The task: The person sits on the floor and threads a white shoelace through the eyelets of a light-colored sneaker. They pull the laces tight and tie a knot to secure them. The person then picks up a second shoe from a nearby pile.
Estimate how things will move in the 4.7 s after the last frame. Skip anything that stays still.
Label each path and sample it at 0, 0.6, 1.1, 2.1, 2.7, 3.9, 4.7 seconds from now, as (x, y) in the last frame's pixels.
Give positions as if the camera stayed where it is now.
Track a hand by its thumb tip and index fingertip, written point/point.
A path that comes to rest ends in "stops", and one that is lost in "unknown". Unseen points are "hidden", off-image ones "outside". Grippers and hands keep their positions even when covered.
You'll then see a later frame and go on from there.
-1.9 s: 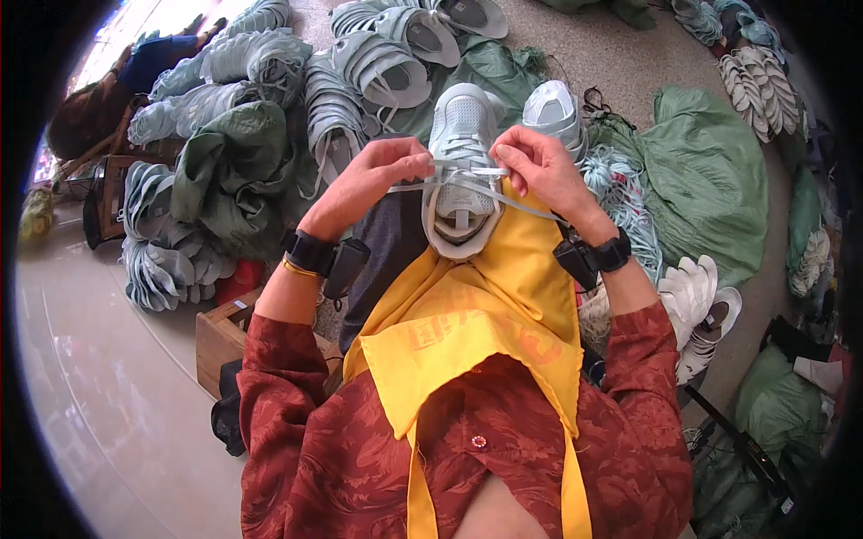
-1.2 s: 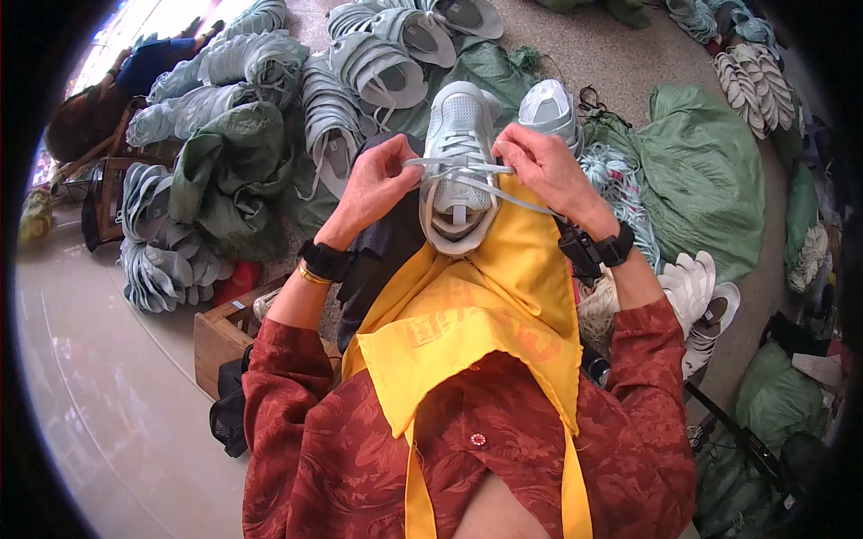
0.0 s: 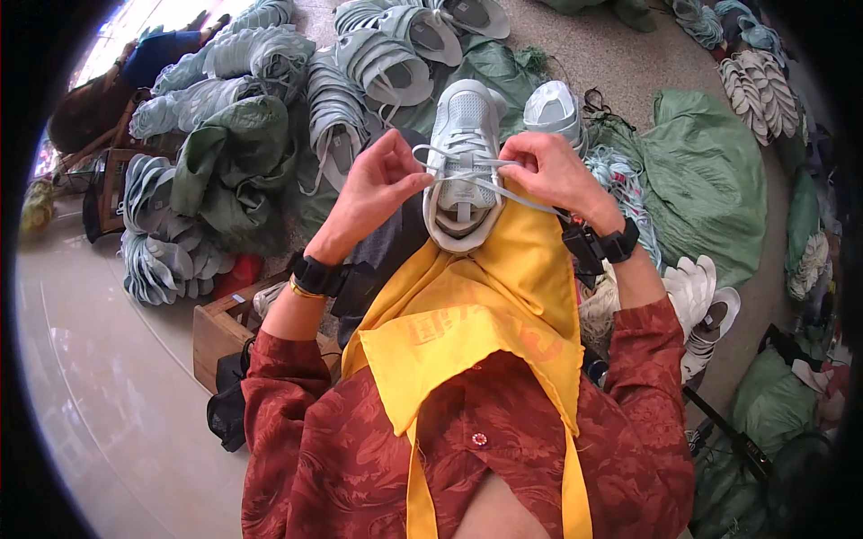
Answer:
left hand: (430, 175)/(413, 165) (423, 170)/(419, 164) (425, 174)/(417, 170) (435, 192)/(426, 185) (432, 183)/(427, 177) (441, 178)/(424, 191) (425, 189)/(417, 185)
right hand: (508, 169)/(509, 160) (512, 168)/(509, 165) (506, 166)/(509, 157) (511, 169)/(514, 164) (507, 171)/(512, 163) (511, 165)/(519, 156) (519, 199)/(520, 188)

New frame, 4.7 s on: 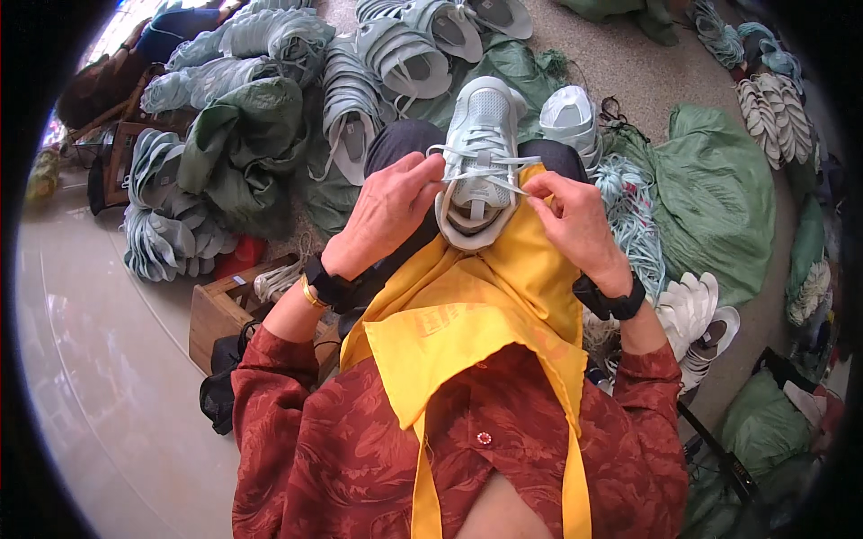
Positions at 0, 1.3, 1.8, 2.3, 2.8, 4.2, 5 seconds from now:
left hand: (439, 184)/(431, 179) (324, 210)/(318, 205) (312, 206)/(307, 200) (358, 102)/(351, 107) (445, 202)/(437, 207) (436, 169)/(434, 171) (439, 171)/(434, 169)
right hand: (533, 202)/(535, 190) (616, 213)/(611, 205) (619, 222)/(617, 220) (626, 170)/(620, 172) (537, 190)/(538, 187) (530, 190)/(530, 181) (537, 194)/(536, 190)

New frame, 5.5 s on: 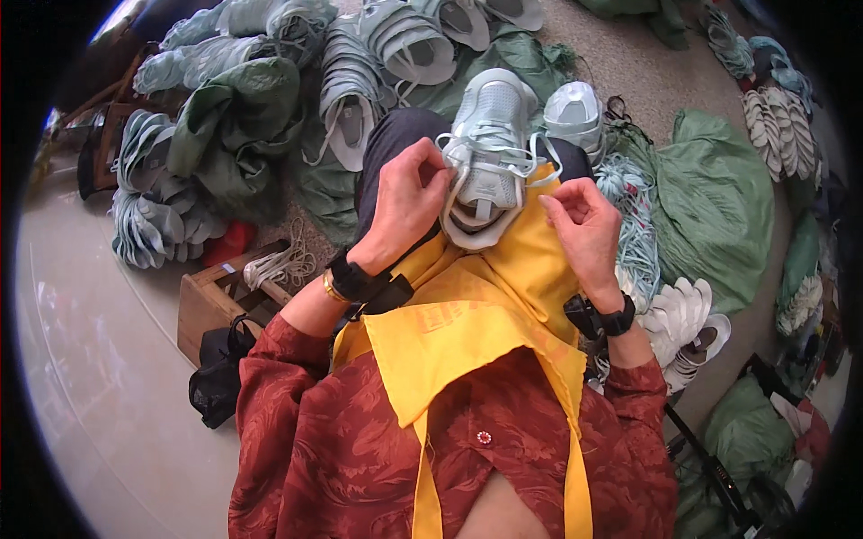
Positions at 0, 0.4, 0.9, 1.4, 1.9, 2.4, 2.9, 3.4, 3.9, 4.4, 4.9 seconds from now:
light blue sneaker uppers with laces: (487, 158) (489, 159) (486, 161) (484, 163) (486, 152) (487, 142) (487, 160) (488, 163) (489, 164) (493, 163) (425, 149)
pale blue shoelace: (488, 151) (490, 152) (489, 151) (489, 152) (481, 150) (480, 145) (484, 164) (487, 161) (485, 157) (485, 140) (394, 108)
left hand: (448, 169)/(436, 172) (449, 170)/(437, 170) (450, 165)/(440, 164) (455, 164)/(442, 162) (447, 165)/(439, 162) (455, 158)/(444, 157) (437, 163)/(433, 160) (435, 156)/(433, 158) (425, 144)/(426, 145) (485, 258)/(478, 233) (397, 174)/(383, 168)
right hand: (545, 199)/(555, 196) (526, 199)/(535, 184) (533, 193)/(534, 179) (512, 202)/(513, 196) (481, 187)/(484, 178) (477, 180)/(483, 179) (507, 264)/(514, 264) (503, 236)/(517, 227) (517, 196)/(532, 194) (525, 169)/(535, 169) (496, 224)/(497, 204)

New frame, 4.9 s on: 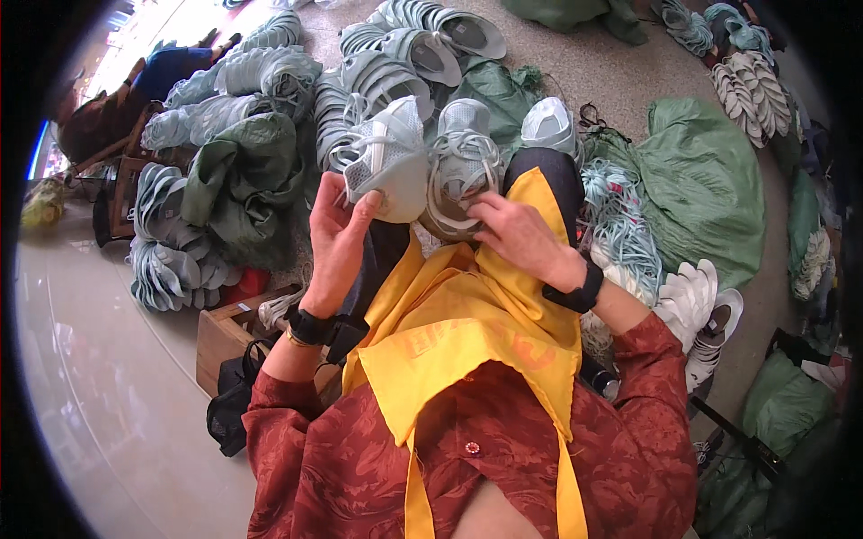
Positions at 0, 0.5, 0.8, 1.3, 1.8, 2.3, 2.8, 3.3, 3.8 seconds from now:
light blue sneaker uppers with laces: (388, 162) (453, 155) (462, 156) (451, 114) (483, 72) (535, 100) (557, 125) (545, 117) (545, 117)
pale blue shoelace: (367, 139) (445, 148) (451, 148) (418, 89) (448, 54) hidden hidden hidden hidden
left hand: (377, 194)/(365, 190) (447, 234)/(439, 206) (455, 230)/(456, 205) (420, 138)/(407, 110) (445, 95)/(429, 69) (355, 128)/(350, 132) (369, 132)/(361, 134) (359, 78)/(333, 73) (378, 83)/(361, 84)
right hand: (479, 234)/(477, 215) (494, 212)/(489, 189) (519, 192)/(513, 170) (488, 122)/(467, 112) (492, 84)/(494, 65) (541, 128)/(529, 109) (557, 155)/(546, 133) (482, 130)/(483, 117) (405, 92)/(403, 97)

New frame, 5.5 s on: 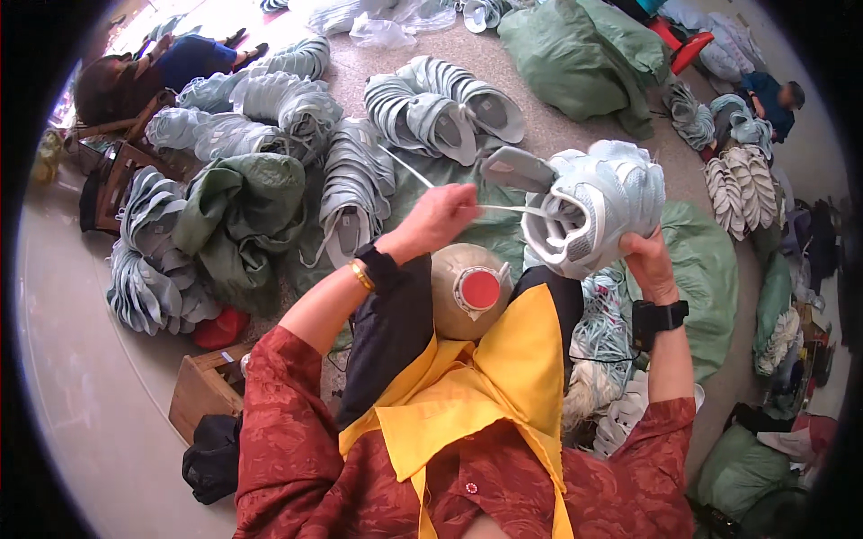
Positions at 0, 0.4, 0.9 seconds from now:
stack of light blue shoe uppers: (596, 206) (615, 206) (562, 200)
white tying lace: (465, 203) (379, 191) (348, 206)
left hand: (478, 209)/(465, 203) (342, 167)/(335, 180) (451, 193)/(438, 167)
right hand: (625, 239)/(619, 197) (634, 229)/(634, 200) (586, 236)/(578, 191)

